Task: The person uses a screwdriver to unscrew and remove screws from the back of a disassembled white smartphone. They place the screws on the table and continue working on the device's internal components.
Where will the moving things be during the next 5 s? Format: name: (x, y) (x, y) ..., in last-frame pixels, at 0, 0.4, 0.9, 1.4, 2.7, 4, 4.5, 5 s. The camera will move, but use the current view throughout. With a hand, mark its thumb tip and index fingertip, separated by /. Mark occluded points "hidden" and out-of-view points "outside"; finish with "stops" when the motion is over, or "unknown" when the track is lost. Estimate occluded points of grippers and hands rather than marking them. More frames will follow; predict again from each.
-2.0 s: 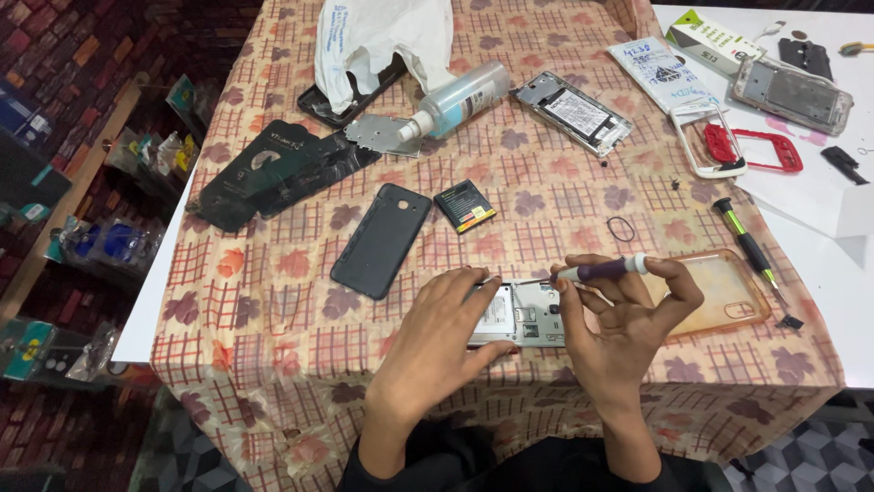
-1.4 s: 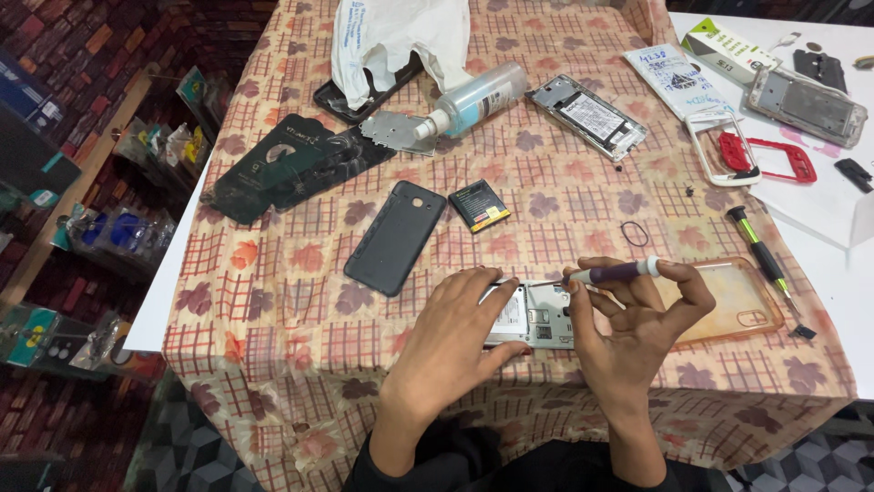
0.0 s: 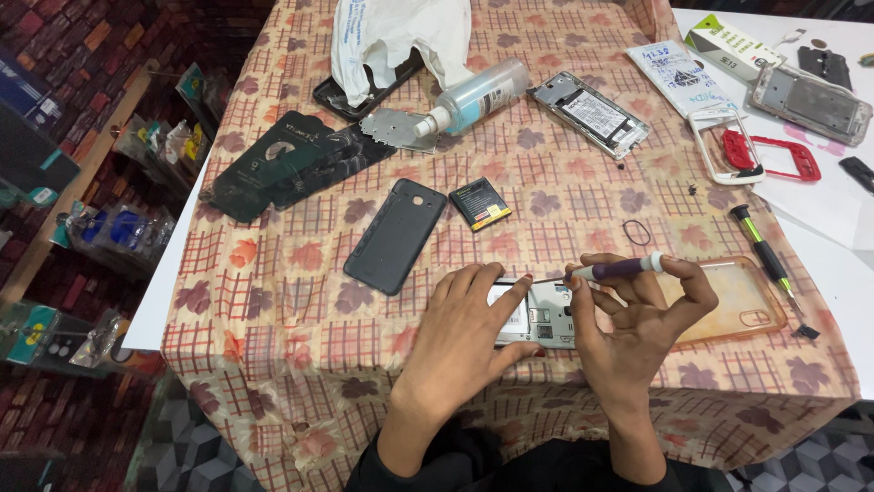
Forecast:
purple and white screwdriver: (605, 271) (605, 269) (603, 271) (588, 270) (578, 293) (588, 288) (606, 271) (604, 263)
left hand: (536, 350)/(524, 277) (535, 349)/(524, 275) (534, 348)/(522, 278) (529, 347)/(510, 275) (491, 323)/(509, 299) (504, 316)/(507, 300) (522, 330)/(509, 280) (527, 340)/(511, 282)
right hand: (581, 284)/(655, 261) (580, 283)/(656, 257) (578, 284)/(652, 261) (568, 285)/(632, 257) (559, 300)/(625, 268) (568, 292)/(639, 264) (581, 273)/(658, 259) (580, 266)/(651, 252)

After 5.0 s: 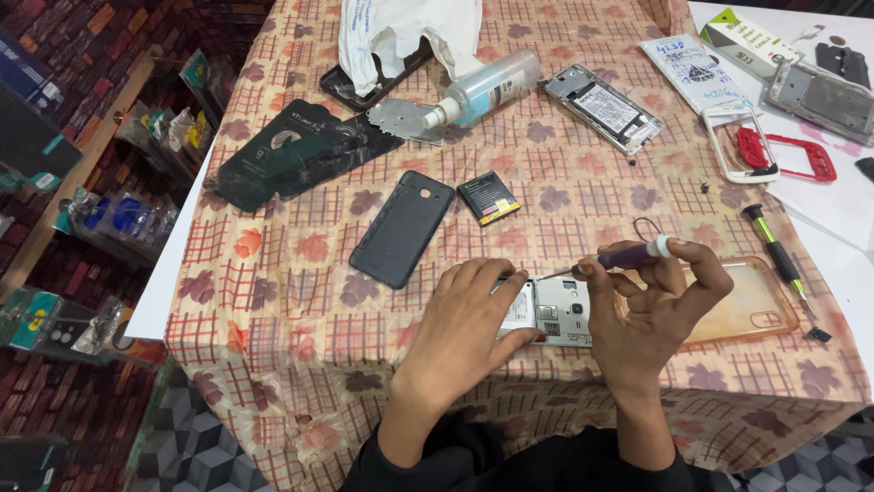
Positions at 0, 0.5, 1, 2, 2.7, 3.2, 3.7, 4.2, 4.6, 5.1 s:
purple and white screwdriver: (615, 260) (609, 258) (610, 261) (612, 262) (609, 260) (615, 266) (609, 281) (612, 279) (622, 274) (627, 278)
left hand: (533, 336)/(518, 277) (534, 336)/(520, 278) (536, 338)/(523, 278) (537, 337)/(530, 281) (537, 335)/(528, 276) (526, 295)/(518, 269) (528, 293)/(520, 284) stops
right hand: (589, 262)/(664, 249) (586, 263)/(663, 242) (590, 264)/(663, 244) (591, 267)/(662, 249) (586, 265)/(660, 245) (592, 267)/(671, 260) (584, 284)/(669, 274) (587, 283)/(669, 271) (595, 278)/(679, 276) (599, 276)/(688, 278)

